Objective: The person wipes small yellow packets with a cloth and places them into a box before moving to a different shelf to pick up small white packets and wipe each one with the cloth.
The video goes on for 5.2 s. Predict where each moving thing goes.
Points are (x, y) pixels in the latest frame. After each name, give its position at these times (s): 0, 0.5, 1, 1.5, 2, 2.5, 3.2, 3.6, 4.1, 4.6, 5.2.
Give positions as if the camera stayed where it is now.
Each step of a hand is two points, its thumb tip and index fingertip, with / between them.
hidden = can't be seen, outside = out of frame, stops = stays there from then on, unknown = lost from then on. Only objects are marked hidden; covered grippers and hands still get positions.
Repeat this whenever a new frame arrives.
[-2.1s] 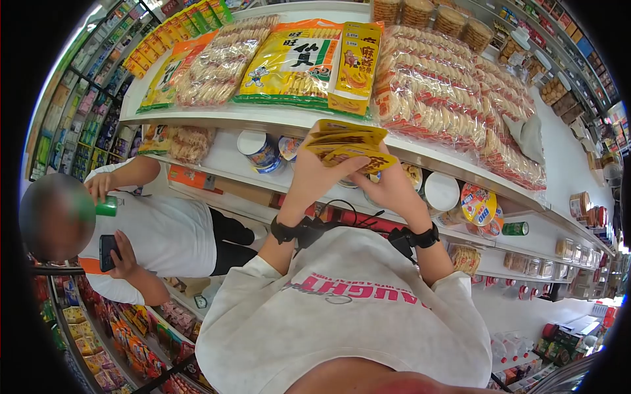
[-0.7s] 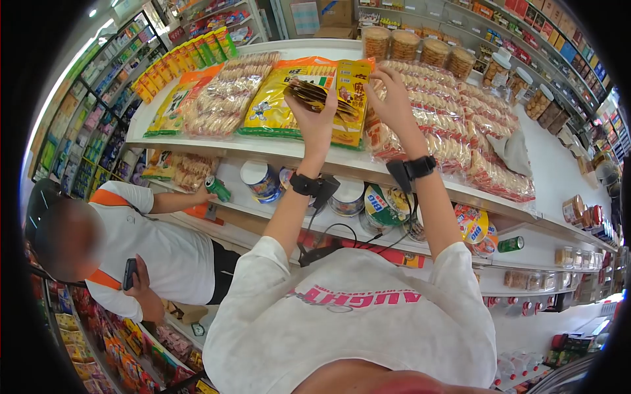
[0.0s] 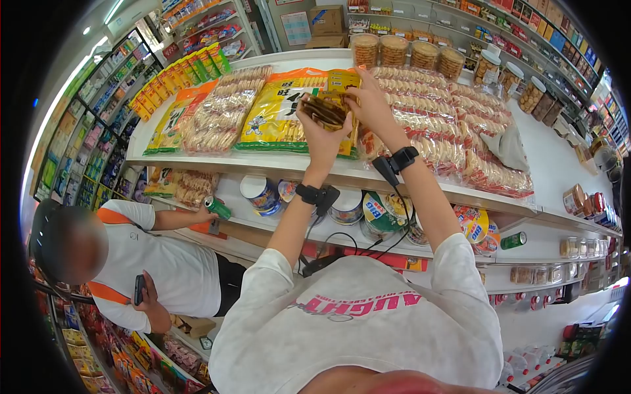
stack of small yellow packets: (323, 110) (332, 86) (343, 96) (339, 98) (341, 99) (340, 96) (339, 106) (340, 101) stops
yellow display box: (344, 94) (345, 125) (343, 128) (341, 124) (342, 124) (341, 121) (338, 130) (340, 126) (344, 122) (342, 118) (341, 114)
left hand: (349, 114)/(314, 99) (354, 96)/(316, 79) (357, 121)/(321, 90) (351, 131)/(324, 94) (353, 126)/(323, 90) (353, 122)/(320, 91) (344, 137)/(319, 102) (351, 123)/(328, 88) (353, 123)/(332, 107) (348, 119)/(328, 96) (347, 131)/(332, 111)
right hand: (349, 100)/(348, 90) (353, 99)/(352, 90) (356, 87)/(358, 85) (337, 101)/(348, 93) (343, 110)/(351, 93) (343, 106)/(353, 83) (336, 99)/(347, 97) (348, 95)/(349, 91) (349, 104)/(348, 93) (351, 89)/(356, 82) (342, 107)/(349, 99)

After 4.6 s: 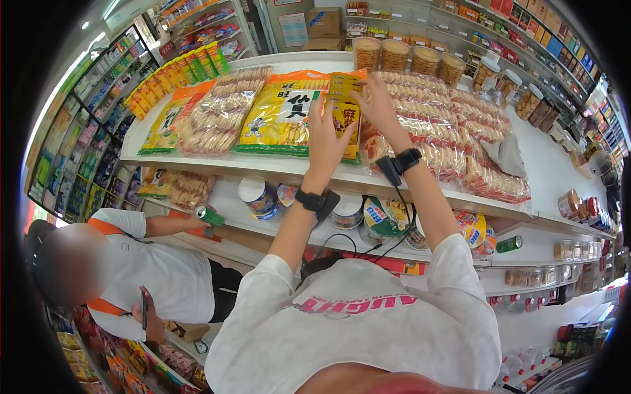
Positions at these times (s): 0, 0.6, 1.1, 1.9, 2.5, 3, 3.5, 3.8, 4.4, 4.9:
stack of small yellow packets: (344, 103) (345, 102) (344, 101) (342, 97) (342, 99) (343, 109) (343, 109) (344, 106) (369, 121) (465, 290)
yellow display box: (346, 122) (346, 119) (346, 118) (343, 112) (341, 114) (342, 129) (342, 129) (343, 122) (361, 140) (456, 308)
left hand: (354, 124)/(333, 100) (351, 136)/(337, 116) (349, 136)/(335, 111) (348, 137)/(343, 122) (347, 138)/(342, 123) (281, 161)/(286, 155) (262, 193)/(270, 190) (245, 213)/(252, 210) (261, 210)/(269, 210) (434, 300)/(444, 289)
right hand: (356, 94)/(361, 87) (346, 111)/(353, 103) (350, 107)/(354, 98) (347, 107)/(352, 104) (348, 106)/(352, 88) (388, 160)/(403, 136) (364, 164)/(377, 138) (337, 157)/(341, 136) (346, 184)/(361, 172) (429, 351)/(445, 338)

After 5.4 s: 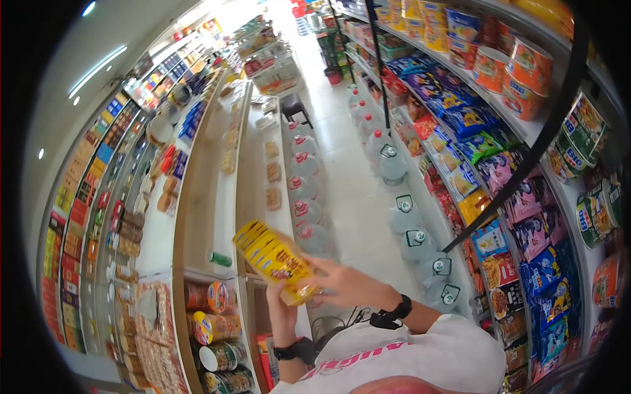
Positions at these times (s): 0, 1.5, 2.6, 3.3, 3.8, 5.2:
stack of small yellow packets: (273, 258) (341, 89) (385, 112) (390, 140) (405, 158) hidden
yellow display box: (284, 269) (339, 95) (381, 117) (385, 142) (400, 161) hidden
left hand: (280, 282)/(280, 266) (330, 96)/(337, 98) (371, 117)/(381, 122) (378, 133)/(386, 134) (364, 137)/(364, 140) (365, 129)/(364, 134)
right hand: (316, 298)/(302, 280) (342, 96)/(348, 102) (372, 118)/(375, 126) (378, 143)/(380, 148) (394, 161)/(394, 166) (413, 155)/(414, 156)

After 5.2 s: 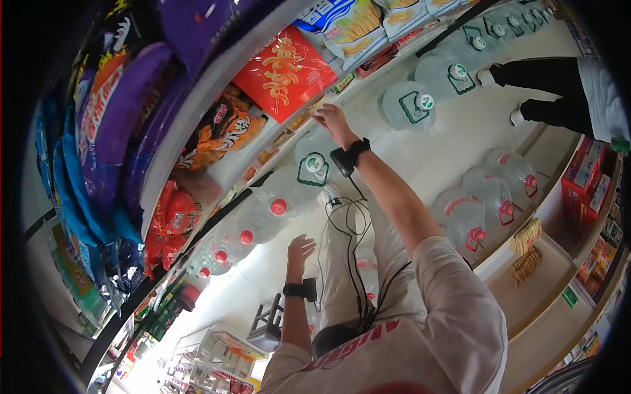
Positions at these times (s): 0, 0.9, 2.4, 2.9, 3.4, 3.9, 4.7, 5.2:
box of white packets: hidden hidden hidden hidden hidden (250, 172) (259, 219) (419, 336)
small white snack packet: hidden hidden hidden hidden hidden hidden (257, 232) (350, 353)
left hand: (300, 239)/(306, 234) (380, 202)/(379, 202) (365, 259)/(333, 243) (349, 262)/(338, 244) (248, 179)/(257, 175) (250, 172)/(254, 167) (265, 252)/(268, 245) (321, 330)/(331, 279)
right hand: (317, 114)/(316, 111) (442, 238)/(434, 236) (325, 122)/(320, 106) (342, 134)/(338, 114) (428, 212)/(426, 210) (417, 203)/(415, 199) (395, 180)/(382, 173) (491, 387)/(504, 328)

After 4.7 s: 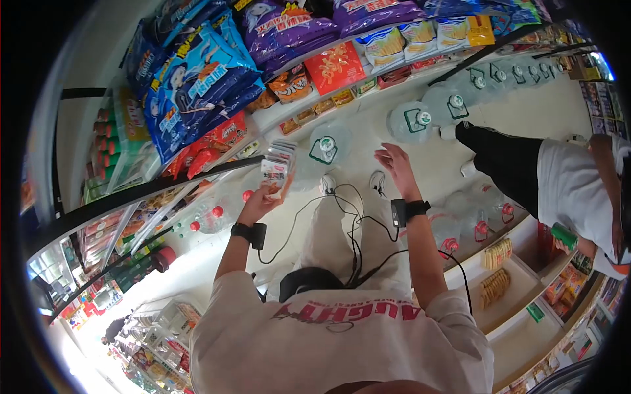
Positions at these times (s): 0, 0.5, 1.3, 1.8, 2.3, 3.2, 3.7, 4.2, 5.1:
box of white packets: (278, 165) (408, 186) (564, 364) (568, 338) (597, 304) (610, 274) (618, 244) (618, 242) hidden
small white snack packet: (273, 175) (362, 186) (558, 357) (569, 324) (592, 290) (609, 262) (615, 236) (615, 235) hidden
left hand: (275, 193)/(278, 190) (342, 180)/(350, 161) (549, 336)/(565, 307) (569, 313)/(574, 297) (597, 282)/(594, 267) (615, 256)/(611, 251) (619, 231)/(615, 230) (620, 230)/(614, 225) unknown
right hand: (391, 150)/(383, 146) (459, 211)/(457, 183) unknown

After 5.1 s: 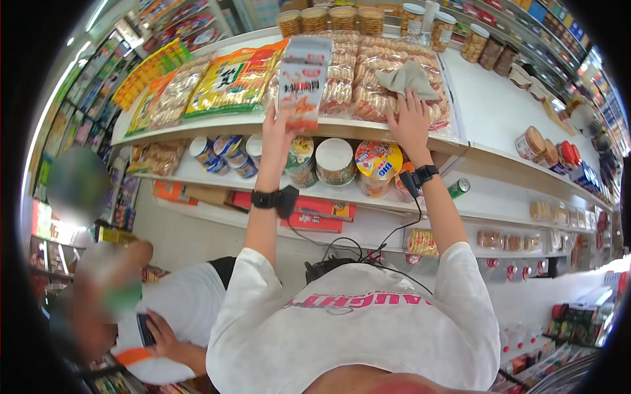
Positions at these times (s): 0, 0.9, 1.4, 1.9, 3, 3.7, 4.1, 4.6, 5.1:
grey cloth: (407, 80) (408, 100) (400, 100) (419, 103) (385, 170) (309, 173) (342, 177) (376, 172) (344, 178)
box of white packets: (303, 84) (282, 63) (292, 71) stops
small white snack packet: (300, 97) (296, 76) (302, 79) (336, 139) (362, 160) (274, 154) (306, 165) (332, 167) (332, 166)
left hand: (288, 109)/(290, 101) (293, 68)/(278, 61) (297, 69)/(289, 68) (317, 116)/(313, 111) (376, 171)/(339, 128) (255, 145)/(282, 124) (288, 142)/(305, 145) (313, 151)/(323, 147) (337, 170)/(331, 145)
right hand: (390, 108)/(401, 95) (401, 110)/(413, 94) (396, 109)/(409, 84) (413, 115)/(423, 101) (382, 185)/(378, 156) (309, 188)/(303, 160) (322, 185)/(320, 165) (356, 173)/(357, 162) (339, 187)/(337, 156)

